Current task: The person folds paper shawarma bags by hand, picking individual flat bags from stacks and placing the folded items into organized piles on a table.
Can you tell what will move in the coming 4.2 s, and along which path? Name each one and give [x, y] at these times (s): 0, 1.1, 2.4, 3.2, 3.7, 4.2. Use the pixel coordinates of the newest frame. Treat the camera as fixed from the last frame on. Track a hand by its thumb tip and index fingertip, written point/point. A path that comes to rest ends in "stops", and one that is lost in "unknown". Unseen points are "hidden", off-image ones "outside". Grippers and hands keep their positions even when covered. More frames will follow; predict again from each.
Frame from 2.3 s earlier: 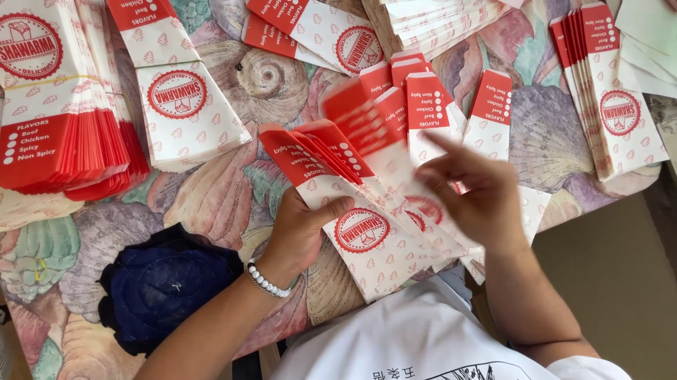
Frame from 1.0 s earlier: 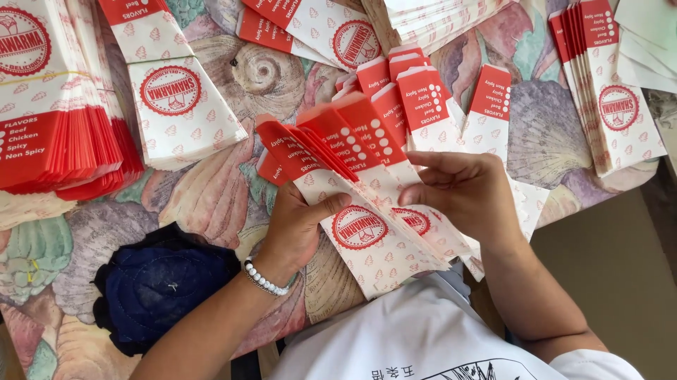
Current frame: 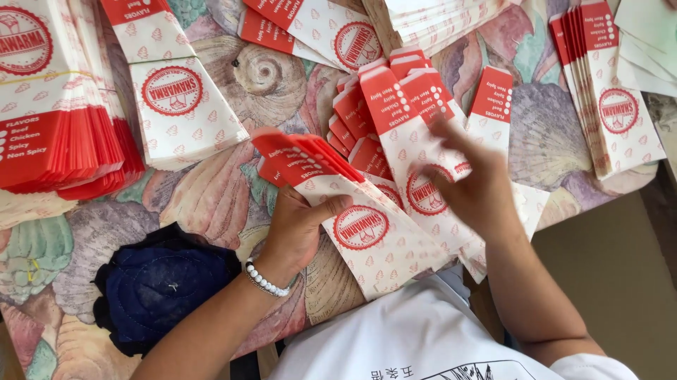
left hand: [351, 201]/[339, 178] [348, 192]/[334, 157] [354, 197]/[344, 163] [350, 194]/[339, 160] [348, 193]/[337, 164] [347, 197]/[336, 172]
right hand: [416, 172]/[436, 115] [424, 170]/[445, 118] [407, 178]/[421, 128] [401, 193]/[418, 141] [395, 188]/[395, 143] [390, 180]/[392, 143]

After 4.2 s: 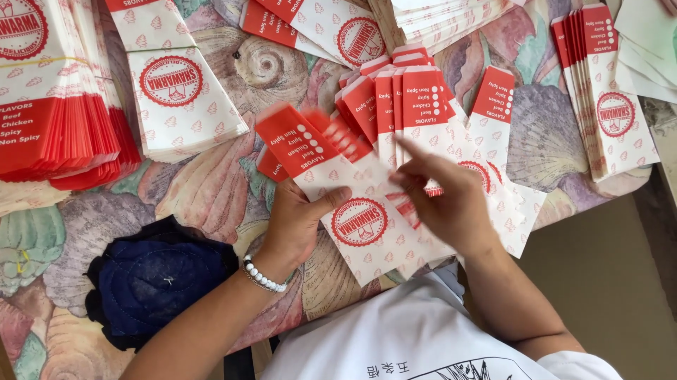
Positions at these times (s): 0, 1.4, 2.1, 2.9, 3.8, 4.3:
stack of red and white shawarma bags: [347, 201] [406, 201] [409, 188] [396, 68] [348, 62] [354, 69]
left hand: [350, 194]/[339, 169] [351, 194]/[307, 169] [377, 179]/[334, 145] [431, 140]/outside [363, 82]/[338, 50] [356, 79]/[335, 50]
right hand: [394, 178]/[397, 141] [396, 173]/[420, 135] [402, 167]/[400, 119] [408, 90]/[419, 15] [417, 109]/[405, 70] [417, 94]/[422, 56]

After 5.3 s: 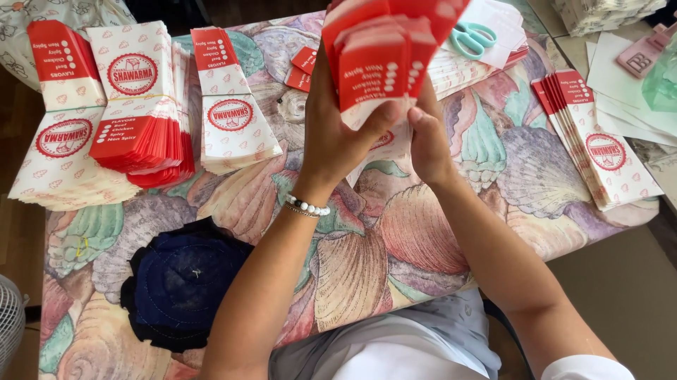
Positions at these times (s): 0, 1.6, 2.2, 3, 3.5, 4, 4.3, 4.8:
stack of red and white shawarma bags: [381, 84] [392, 110] [391, 101] [391, 97] [381, 90] [383, 96] [382, 96] [378, 101]
left hand: [397, 105]/[358, 42] [413, 121]/[338, 35] [407, 116]/[355, 47] [394, 137]/[343, 73] [388, 122]/[349, 90] [387, 120]/[350, 93] [386, 124]/[348, 89] [385, 124]/[349, 99]

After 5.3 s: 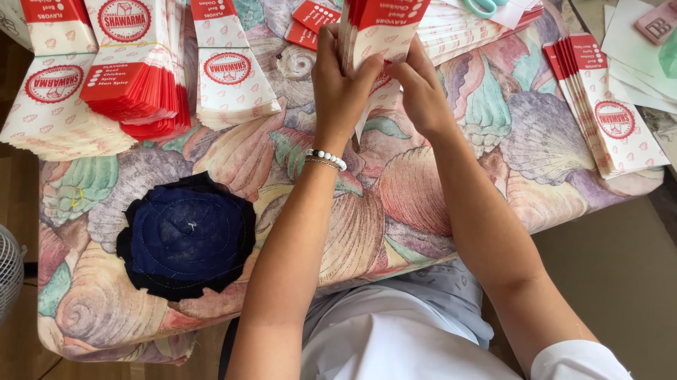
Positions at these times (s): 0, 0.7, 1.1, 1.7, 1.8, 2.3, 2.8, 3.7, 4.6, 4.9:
stack of red and white shawarma bags: [379, 47] [404, 157] [397, 157] [392, 154] [390, 153] [393, 153] [389, 152] [387, 154] [392, 152] [386, 153]
left hand: [377, 57]/[354, 48] [363, 210]/[354, 132] [345, 189]/[345, 138] [329, 192]/[332, 142] [330, 194]/[329, 148] [330, 195]/[338, 141] [334, 196]/[330, 146] [339, 195]/[333, 145] [334, 187]/[336, 138] [336, 197]/[346, 179]
right hand: [389, 67]/[377, 35] [397, 139]/[372, 136] [421, 190]/[378, 119] [442, 194]/[400, 102] [451, 191]/[422, 83] [460, 184]/[459, 78] [436, 186]/[387, 100] [431, 185]/[397, 114] [370, 187]/[359, 181] [370, 186]/[362, 183]

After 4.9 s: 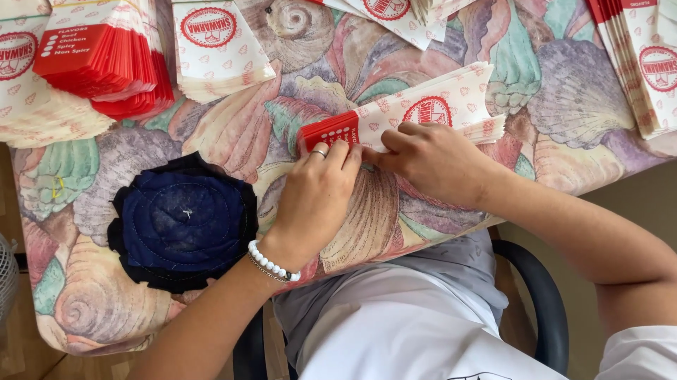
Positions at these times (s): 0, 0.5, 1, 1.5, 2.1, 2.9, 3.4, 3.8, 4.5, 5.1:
left hand: [344, 173]/[355, 152] [345, 175]/[367, 158] [337, 141]/[351, 124] [340, 145]/[347, 120] [333, 154]/[346, 120] [330, 157]/[360, 121] [362, 139]/[376, 123] [359, 143]/[379, 122] [357, 145]/[381, 123] [375, 143]/[410, 116]
right hand: [383, 160]/[373, 157] [445, 147]/[416, 145] [442, 154]/[392, 150] [444, 132]/[377, 109] [438, 133]/[373, 115] [432, 132]/[384, 106] [428, 132]/[383, 103] [439, 129]/[392, 90] [425, 117]/[401, 97] [451, 102]/[428, 87]

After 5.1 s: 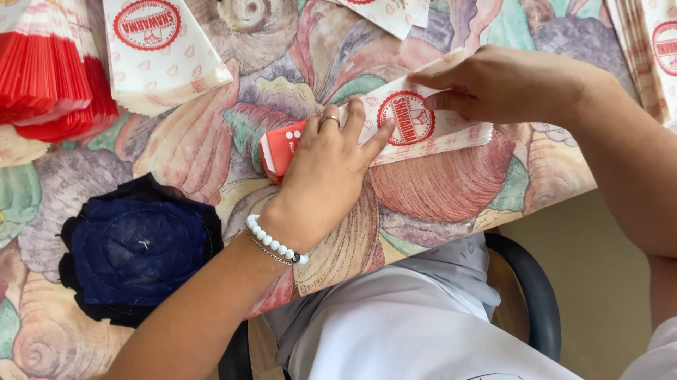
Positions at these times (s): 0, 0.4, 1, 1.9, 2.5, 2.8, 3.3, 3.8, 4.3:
left hand: [352, 152]/[391, 119] [359, 154]/[419, 130] [359, 153]/[418, 124] [317, 188]/[297, 115] [314, 181]/[307, 115] [311, 184]/[304, 122] [313, 179]/[302, 122] [310, 180]/[304, 117] [320, 179]/[306, 118]
right hand: [437, 102]/[412, 83] [463, 91]/[440, 72] [460, 114]/[444, 33] [445, 168]/[406, 57] [460, 170]/[402, 53] [458, 159]/[404, 67] [489, 171]/[488, 2] [475, 162]/[500, 28] [452, 176]/[420, 34]

